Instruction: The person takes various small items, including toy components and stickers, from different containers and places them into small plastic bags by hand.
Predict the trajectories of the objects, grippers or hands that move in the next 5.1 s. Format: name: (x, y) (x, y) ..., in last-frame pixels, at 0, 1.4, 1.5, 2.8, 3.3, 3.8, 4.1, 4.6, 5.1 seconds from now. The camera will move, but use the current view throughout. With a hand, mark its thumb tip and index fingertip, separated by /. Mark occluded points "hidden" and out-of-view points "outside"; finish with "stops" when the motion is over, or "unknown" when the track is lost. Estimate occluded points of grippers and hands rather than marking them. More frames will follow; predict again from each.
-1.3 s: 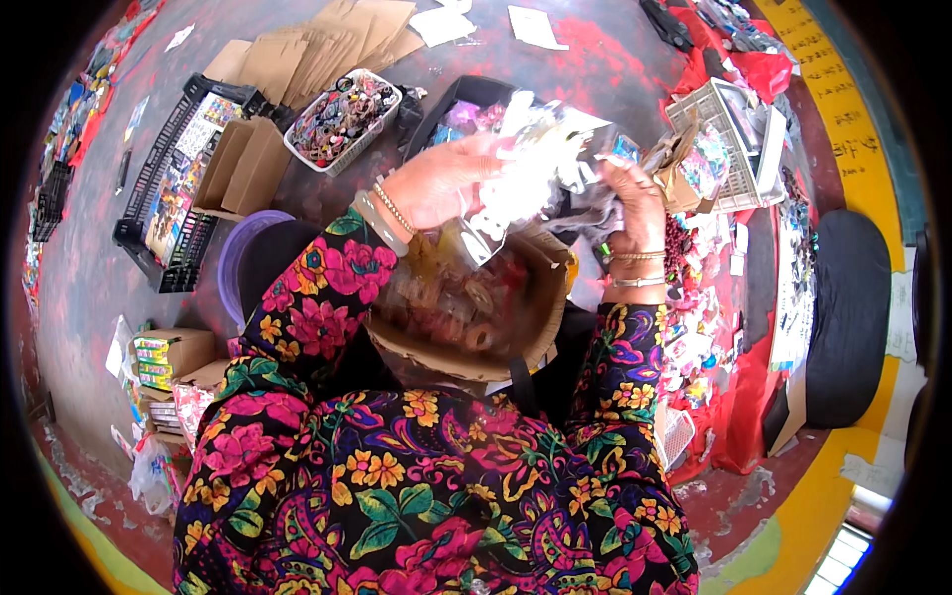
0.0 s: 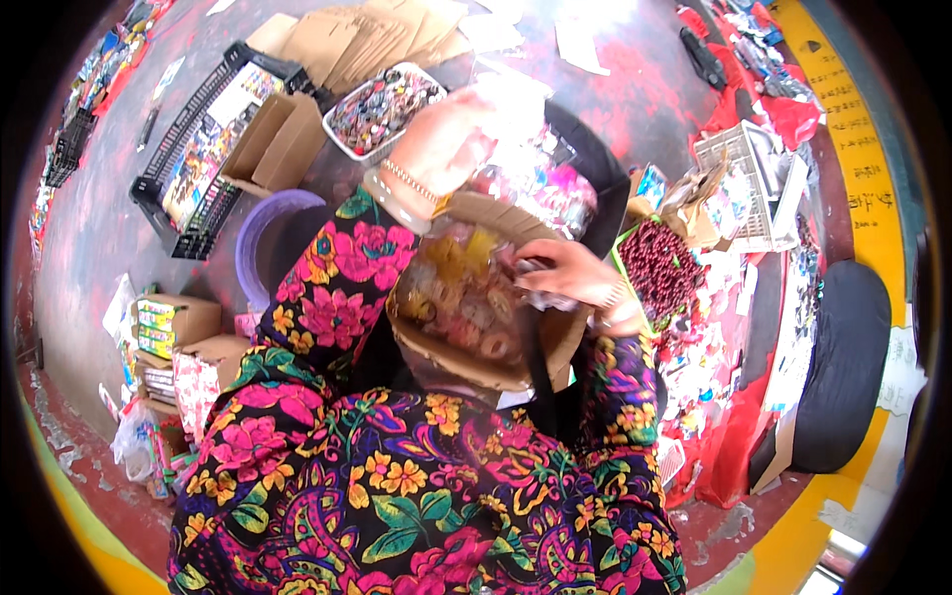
grey-purple wiping cloth: (541, 283) (662, 189) (591, 183) hidden (598, 202) (580, 189) (612, 193) (535, 164) (518, 268)
clear packet with pink ornament: (509, 116) (567, 160) (571, 197) (532, 142) (557, 165) (554, 220) (564, 181) (535, 139) (526, 125)
left hand: (490, 106)/(500, 98) (550, 145)/(575, 145) (551, 162)/(589, 165) (511, 115)/(534, 108) (548, 143)/(573, 134) (561, 166)/(592, 170) (547, 150)/(582, 150) (512, 119)/(555, 117) (482, 91)/(524, 80)
right hand: (523, 285)/(519, 275) (685, 189)/(673, 164) (613, 176)/(626, 143) (555, 207)/(561, 177) (626, 198)/(634, 160) (597, 182)/(612, 155) (647, 182)/(644, 166) (525, 210)/(525, 177) (540, 209)/(512, 209)

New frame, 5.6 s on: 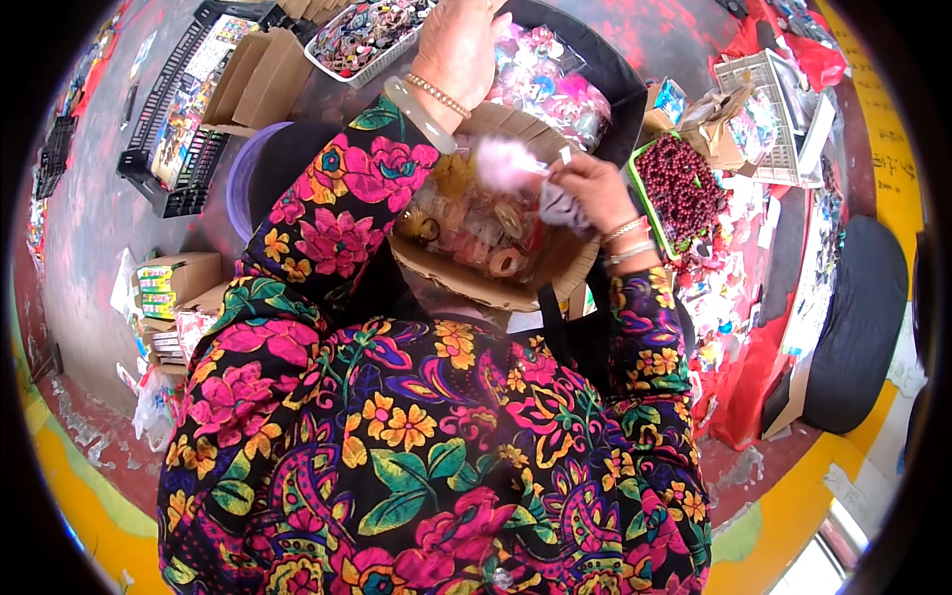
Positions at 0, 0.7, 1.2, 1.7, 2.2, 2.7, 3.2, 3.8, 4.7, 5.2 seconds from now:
grey-purple wiping cloth: (562, 202) (519, 270) (627, 162) (560, 167) (556, 171) (599, 146) (642, 115) (620, 97) (616, 95) (653, 99)
clear packet with pink oval ornament: hidden hidden hidden hidden hidden hidden (651, 47) (652, 44) (642, 27) (682, 28)
clear packet with white rabbit: hidden hidden hidden hidden hidden hidden (624, 38) (619, 33) (607, 12) outside
left hand: outside outside outside outside outside outside (531, 41)/(544, 38) (603, 21)/(563, 8) (625, 17)/(629, 16) outside
right hand: (557, 177)/(551, 172) (504, 257)/(511, 253) (615, 144)/(608, 140) (547, 149)/(551, 134) (543, 153)/(547, 152) (591, 131)/(598, 133) (660, 87)/(654, 84) (647, 74)/(638, 70) (639, 60)/(637, 57) (687, 66)/(690, 65)

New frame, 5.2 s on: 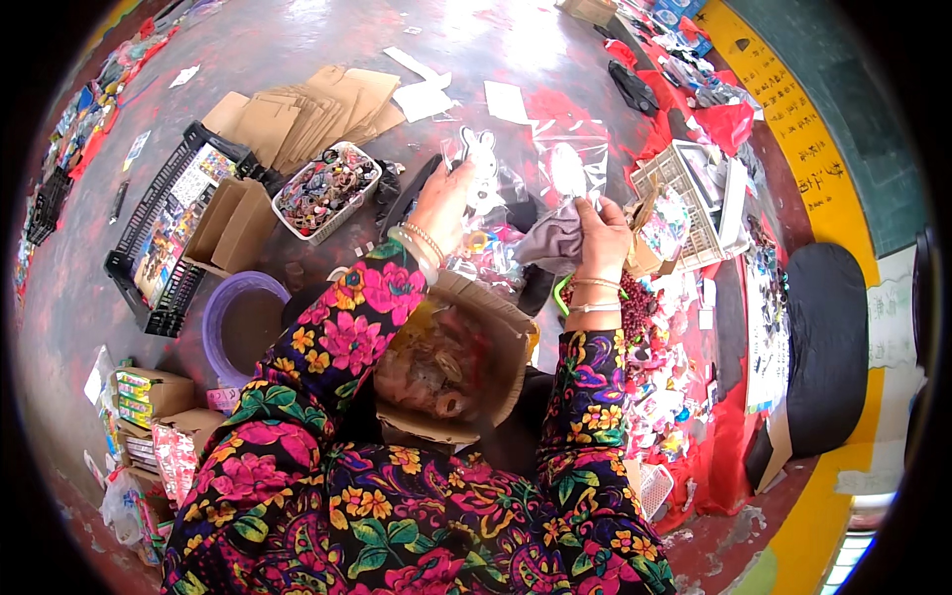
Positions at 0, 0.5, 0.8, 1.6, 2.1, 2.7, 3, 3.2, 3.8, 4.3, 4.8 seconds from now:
grey-purple wiping cloth: (552, 239) (472, 223) (547, 263) (501, 185) (578, 215) (467, 183) (457, 189) (460, 196) (484, 269) (506, 282) (533, 270)
clear packet with pink oval ornament: (570, 167) (491, 173) (477, 177) (517, 195) (541, 207) (467, 165) (455, 158) (451, 153) (490, 171) (495, 203) (530, 192)
clear packet with white rabbit: (478, 161) (459, 162) (442, 162) (483, 184) (508, 198) (452, 161) (427, 146) (419, 131) (455, 150) (455, 172) (436, 155)
left hand: (474, 162)/(485, 158) (463, 167)/(481, 160) (454, 162)/(460, 152) (507, 209)/(518, 190) (509, 217)/(519, 197) (457, 181)/(473, 171) (435, 158)/(460, 150) (423, 149)/(446, 142) (454, 154)/(477, 144) (435, 146)/(457, 142) (392, 127)/(414, 118)
right hand: (577, 201)/(581, 198) (482, 227)/(485, 207) (585, 200)/(577, 209) (507, 197)/(514, 174) (597, 197)/(586, 190) (468, 219)/(468, 186) (468, 231)/(460, 204) (472, 239)/(460, 218) (510, 211)/(502, 206) (517, 228)/(514, 221) (544, 226)/(542, 221)

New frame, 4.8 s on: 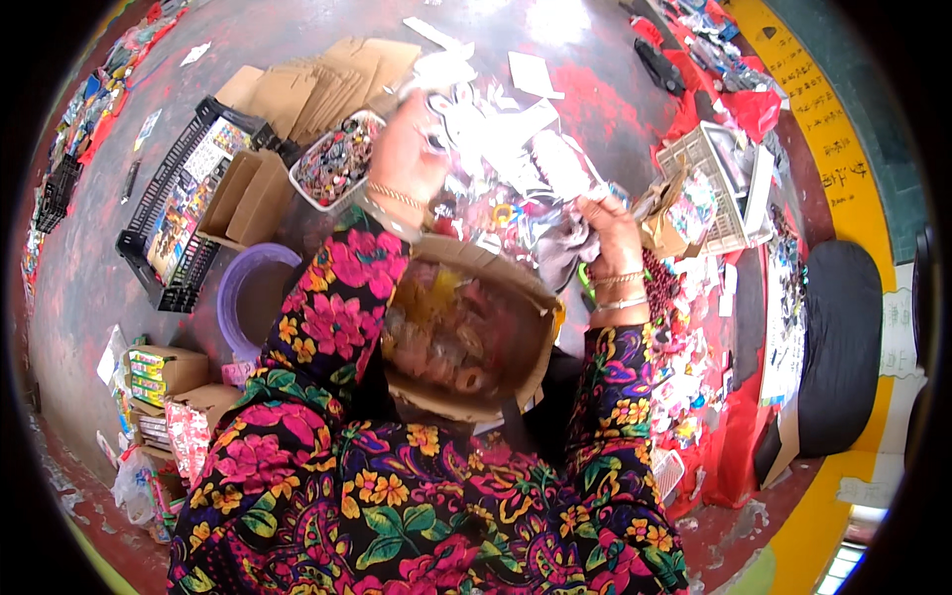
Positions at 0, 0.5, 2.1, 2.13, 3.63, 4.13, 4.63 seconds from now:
grey-purple wiping cloth: (564, 245) (515, 344) (527, 185) (529, 187) (502, 269) (535, 253) hidden
clear packet with pink oval ornament: (562, 164) (471, 308) (449, 328) (449, 328) hidden hidden hidden
clear packet with white rabbit: (464, 122) (449, 118) (517, 166) (519, 168) (494, 129) (554, 161) hidden
clear packet with panda: hidden hidden hidden hidden (448, 111) (490, 123) (465, 144)
left hand: (416, 92)/(440, 83) (406, 66)/(432, 51) (531, 207)/(548, 174) (533, 208)/(551, 175) (465, 122)/(474, 101) (498, 144)/(507, 116) (475, 131)/(491, 125)
right hand: (576, 200)/(574, 195) (499, 314)/(500, 312) (532, 212)/(542, 180) (536, 208)/(546, 178) (510, 233)/(502, 216) (567, 208)/(560, 206) (517, 317)/(520, 315)

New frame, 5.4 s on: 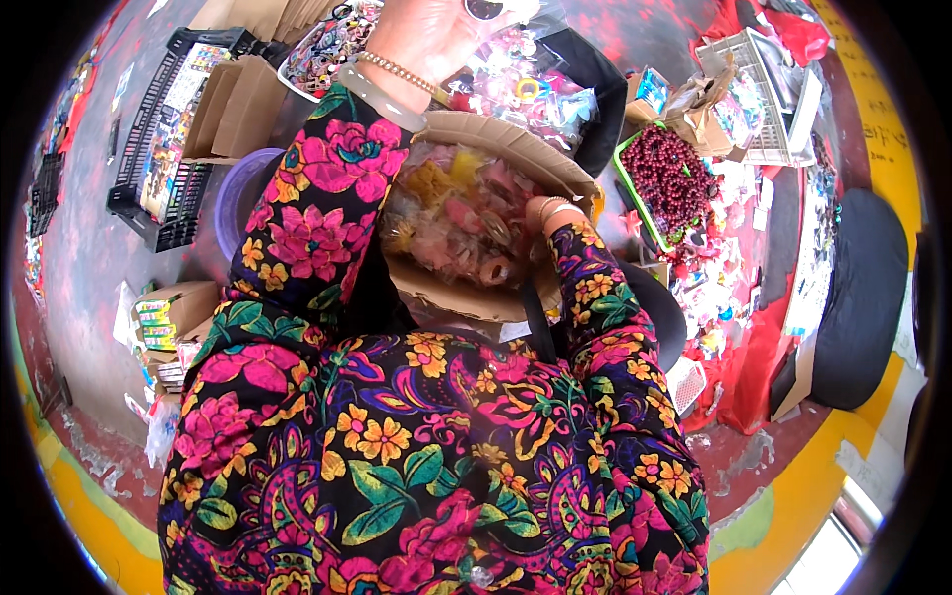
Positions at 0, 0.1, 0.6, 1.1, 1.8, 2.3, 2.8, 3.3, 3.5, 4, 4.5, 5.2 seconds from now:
grey-purple wiping cloth: hidden hidden hidden (688, 113) (579, 53) (641, 87) (519, 41) (516, 104) (528, 141) (551, 106) (580, 66) (642, 118)
clear packet with panda: (495, 12) (500, 14) (514, 16) (533, 26) (565, 129) (558, 50) (525, 19) outside outside (521, 31) (544, 44) (577, 66)
left hand: outside outside (506, 7)/outside (545, 45)/(553, 4) (571, 107)/(588, 73) (536, 25)/(571, 26) (516, 37)/(559, 31) outside outside (499, 3)/(540, 7) (528, 23)/(581, 34) (558, 55)/(592, 51)
right hand: (533, 222)/(532, 220) (539, 222)/(538, 220) (551, 204)/(548, 204) (728, 110)/(719, 87) (595, 65)/(603, 44) (666, 77)/(660, 70) (526, 80)/(535, 42) (533, 88)/(526, 79) (552, 75)/(532, 78) (542, 106)/(545, 70) (616, 83)/(627, 41) (650, 99)/(659, 69)

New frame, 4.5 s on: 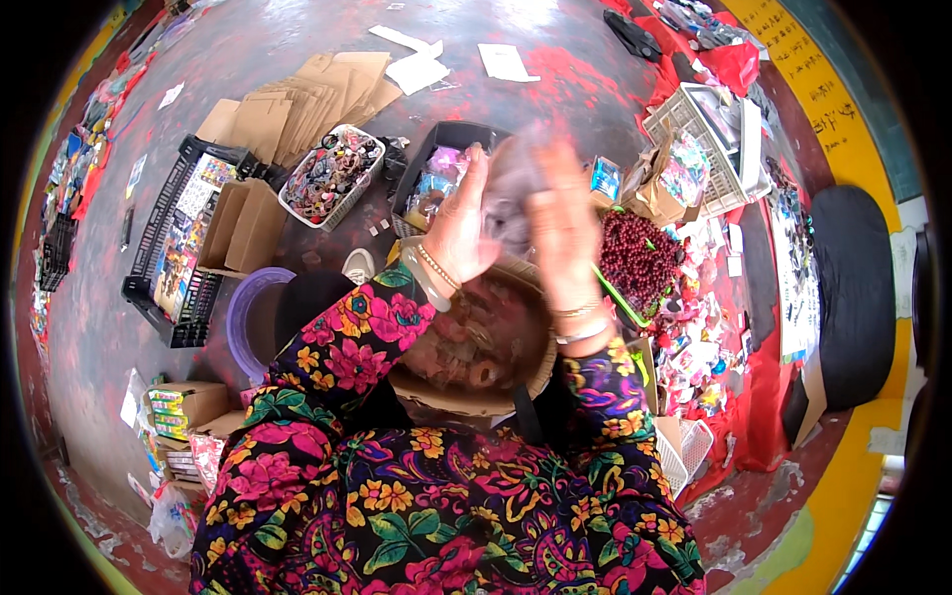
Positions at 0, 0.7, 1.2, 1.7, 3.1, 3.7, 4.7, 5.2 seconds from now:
grey-purple wiping cloth: (513, 186) (584, 211) (552, 293) (529, 348) hidden (541, 251) (549, 238) (595, 187)
clear packet with panda: (486, 171) (513, 185) (497, 201) (494, 344) hidden hidden hidden hidden
clear packet with blue ornament: hidden hidden hidden hidden (524, 205) (524, 205) (524, 167) (497, 181)
left hand: (472, 154)/(516, 153) (496, 180)/(524, 168) (461, 151)/(494, 159) (416, 138)/(447, 134) (295, 151)/(332, 130) (325, 157)/(358, 140) (482, 186)/(494, 167) (486, 191)/(494, 165)
right hand: (543, 194)/(548, 153) (588, 192)/(591, 162) (535, 205)/(526, 185) (510, 324)/(503, 324) (547, 213)/(544, 198) (525, 232)/(532, 236) (527, 206)/(522, 202) (626, 159)/(612, 147)

